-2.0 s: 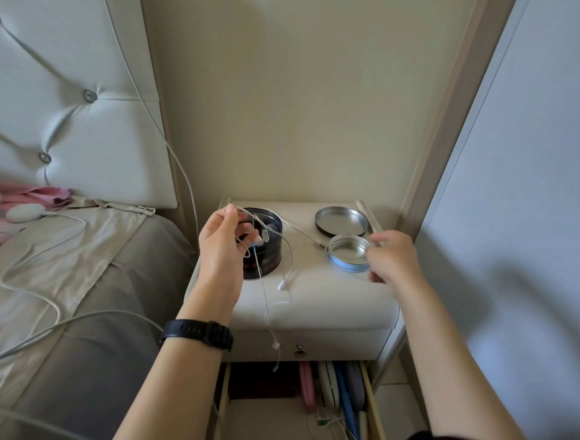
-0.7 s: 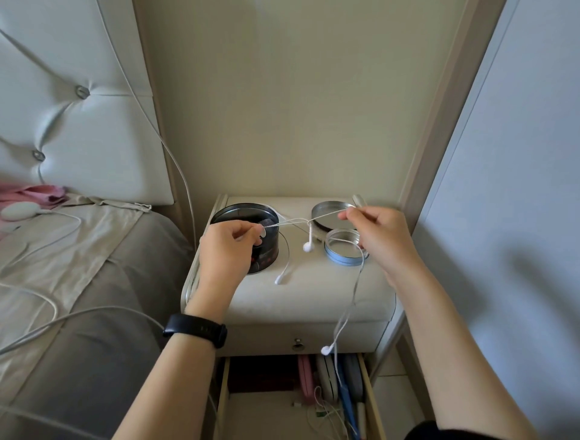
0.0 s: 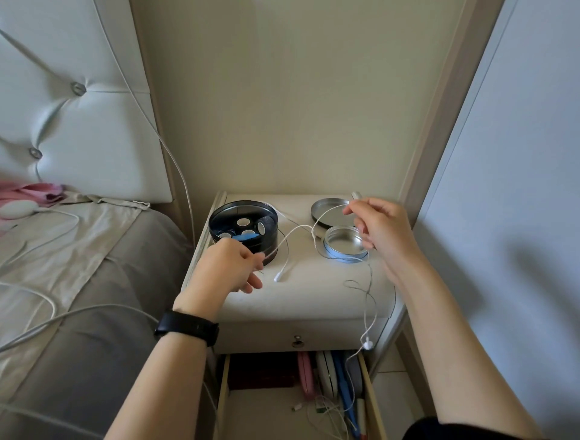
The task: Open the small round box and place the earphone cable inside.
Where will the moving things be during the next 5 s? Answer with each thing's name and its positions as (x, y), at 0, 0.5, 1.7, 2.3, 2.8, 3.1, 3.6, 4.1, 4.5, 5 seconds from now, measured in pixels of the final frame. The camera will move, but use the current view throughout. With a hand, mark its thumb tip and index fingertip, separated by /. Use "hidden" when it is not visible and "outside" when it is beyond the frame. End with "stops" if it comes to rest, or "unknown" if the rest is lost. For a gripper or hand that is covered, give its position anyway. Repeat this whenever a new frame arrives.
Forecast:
white wired earphones: (319, 227) (334, 285) (226, 324) (300, 281) (293, 300) (313, 304) (304, 311) (301, 228) (312, 218) (322, 214)
left hand: (260, 254)/(260, 268) (325, 254)/(324, 260) (253, 247)/(243, 259) (298, 230)/(320, 218) (285, 223)/(302, 220) (299, 247)/(282, 237) (302, 258)/(302, 267) (272, 242)/(259, 265) (242, 236)/(246, 254) (241, 233)/(243, 253)
right hand: (348, 205)/(343, 216) (313, 219)/(306, 234) (354, 240)/(356, 258) (315, 219)/(303, 248) (302, 245)/(300, 259) (315, 228)/(309, 234) (319, 230)/(314, 236) (389, 206)/(386, 208) (419, 194)/(409, 198) (433, 204)/(421, 205)

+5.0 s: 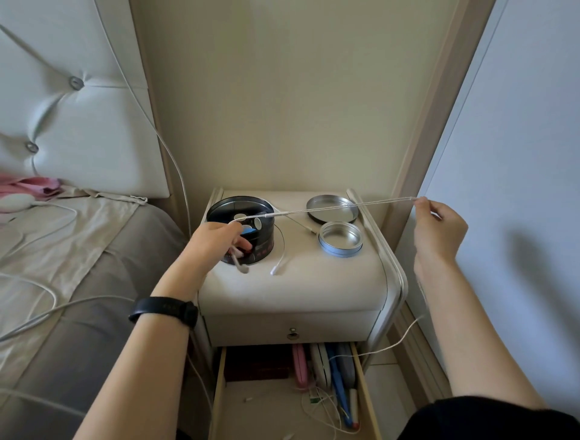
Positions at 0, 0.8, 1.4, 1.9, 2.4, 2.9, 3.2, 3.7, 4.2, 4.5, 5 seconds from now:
white wired earphones: (317, 209) (267, 231) (276, 250) (315, 239) (272, 239) (291, 245) (298, 256) (272, 239) (297, 252) (284, 235) (283, 250)
left hand: (238, 227)/(241, 246) (215, 192)/(215, 167) (212, 186)/(239, 187) (317, 224)/(336, 264) (253, 192)/(281, 191) (292, 228)/(309, 251) (272, 195)/(332, 228) (247, 192)/(286, 192) (271, 196)/(307, 250) (234, 186)/(304, 187) (274, 204)/(303, 267)
right hand: (423, 200)/(412, 201) (347, 282)/(350, 295) (334, 264)/(336, 279) (364, 186)/(349, 202) (286, 253)/(283, 264) (293, 227)/(291, 230) (307, 246)/(302, 242) (285, 253)/(284, 263) (300, 217)/(302, 226) (295, 244)/(291, 259) (293, 225)/(298, 240)

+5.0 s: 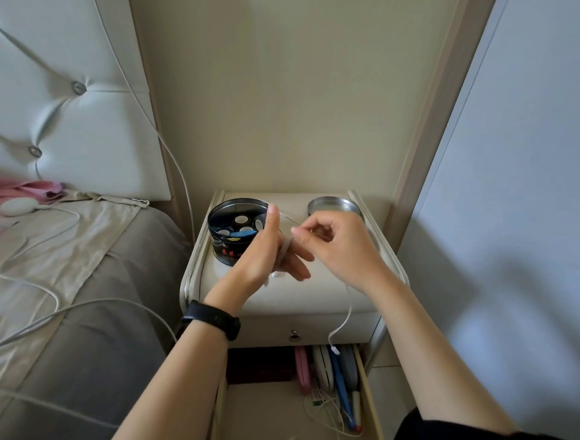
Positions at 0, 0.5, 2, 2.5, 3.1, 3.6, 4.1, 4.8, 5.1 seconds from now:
white wired earphones: (284, 252) (278, 235) (278, 238) (271, 287) (257, 262) (249, 268) (249, 287) (264, 279) (277, 277)
white charging cable: (287, 218) (287, 218) (287, 218) (287, 218) (287, 218) (287, 218) (277, 215) (283, 217) (290, 230)
left hand: (275, 206)/(304, 268) (240, 183)/(302, 188) (270, 202)/(302, 214) (300, 219)/(308, 269) (257, 232)/(259, 246) (249, 230)/(263, 240) (271, 251)/(287, 271) (297, 231)/(298, 260) (290, 214)/(320, 225)
right hand: (294, 227)/(299, 242) (287, 242)/(290, 266) (285, 250)/(283, 255) (289, 248)/(290, 251) (276, 246)/(270, 259) (287, 269)/(284, 261) (278, 269)/(280, 269) (286, 229)/(284, 258) (288, 222)/(277, 237)

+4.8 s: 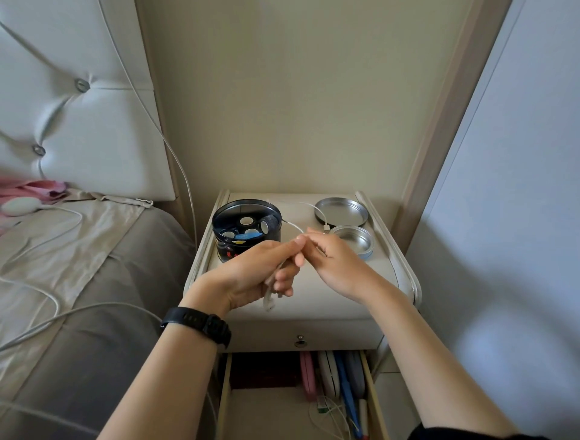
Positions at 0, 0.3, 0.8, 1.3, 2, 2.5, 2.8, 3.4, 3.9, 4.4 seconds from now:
white wired earphones: (271, 286) (284, 285) (263, 237) (268, 277) (276, 257) (258, 222) (264, 237) (281, 278) (287, 258) (298, 252)
white charging cable: (295, 226) (302, 241) (261, 232) (272, 231) (275, 247) (268, 227) (283, 254) (288, 259) (288, 239) (296, 233)
left hand: (306, 236)/(306, 266) (298, 218)/(330, 230) (256, 198)/(278, 203) (288, 219)/(292, 259) (264, 195)/(263, 235) (285, 221)/(295, 236) (290, 230)/(294, 271) (275, 201)/(260, 244) (276, 197)/(289, 236) (292, 203)/(324, 225)
right hand: (294, 233)/(291, 263) (295, 225)/(284, 242) (275, 252)/(272, 270) (281, 239)/(289, 250) (286, 252)/(282, 272) (279, 259)/(277, 275) (285, 254)/(294, 259) (294, 216)/(260, 235) (293, 233)/(282, 240) (340, 221)/(289, 221)

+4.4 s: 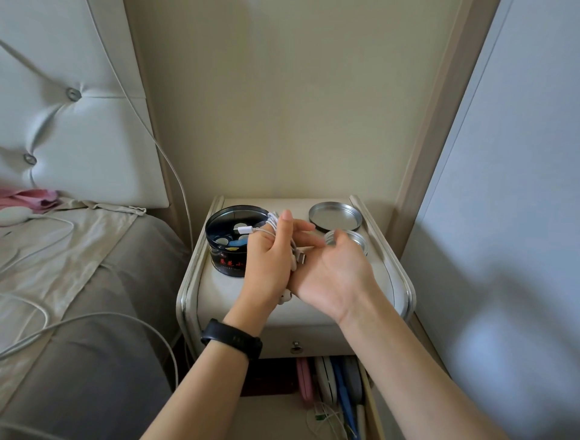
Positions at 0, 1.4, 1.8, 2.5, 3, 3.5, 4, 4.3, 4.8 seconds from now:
white wired earphones: (290, 259) (307, 281) (321, 283) (356, 234) (348, 236) (346, 242) (340, 249) (348, 234) (314, 230)
white charging cable: (285, 240) (313, 275) (323, 279) (356, 231) (348, 233) (347, 240) (341, 247) (349, 233) (315, 229)
small round silver tin base: (353, 240) (353, 240) (353, 240) (353, 240) (353, 240) (353, 240) (346, 241) (352, 230) (320, 227)
left hand: (283, 209)/(315, 231) (317, 226)/(313, 262) (317, 237)/(315, 252) (334, 227)/(352, 225) (340, 248)/(333, 230) (348, 246)/(336, 229) (321, 242)/(324, 238) (338, 227)/(342, 222) (296, 218)/(302, 211)
right hand: (332, 226)/(280, 227) (308, 224)/(305, 265) (321, 228)/(314, 257) (392, 216)/(373, 225) (373, 214)/(363, 227) (361, 220)/(363, 238) (347, 221)/(348, 244) (361, 209)/(365, 229) (320, 200)/(317, 216)

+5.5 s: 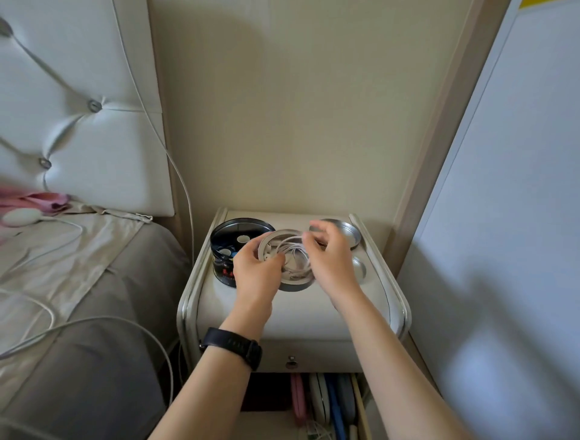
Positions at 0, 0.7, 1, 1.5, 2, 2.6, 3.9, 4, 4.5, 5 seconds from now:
small round silver tin base: (287, 259) (280, 252) (277, 257) (295, 253) (286, 254) (289, 254) (304, 299) (300, 296) (297, 267) (288, 283)
blue round tin lid with cartoon print: (356, 270) (356, 270) (356, 270) (356, 270) (343, 269) (336, 240) (300, 271) (296, 267) (292, 239) (287, 256)
left hand: (282, 258)/(278, 235) (271, 246)/(269, 227) (269, 248)/(267, 232) (307, 265)/(290, 241) (288, 263)/(278, 240) (295, 261)/(282, 239) (295, 232)/(295, 260) (288, 227)/(285, 259) (300, 237)/(291, 251) (277, 225)/(278, 257)
right hand: (303, 233)/(305, 223) (304, 245)/(296, 249) (296, 253)/(281, 242) (321, 250)/(311, 237) (333, 288)/(339, 280) (361, 227)/(352, 238) (303, 232)/(310, 263) (301, 231)/(302, 262) (307, 229)/(299, 250) (303, 228)/(312, 265)

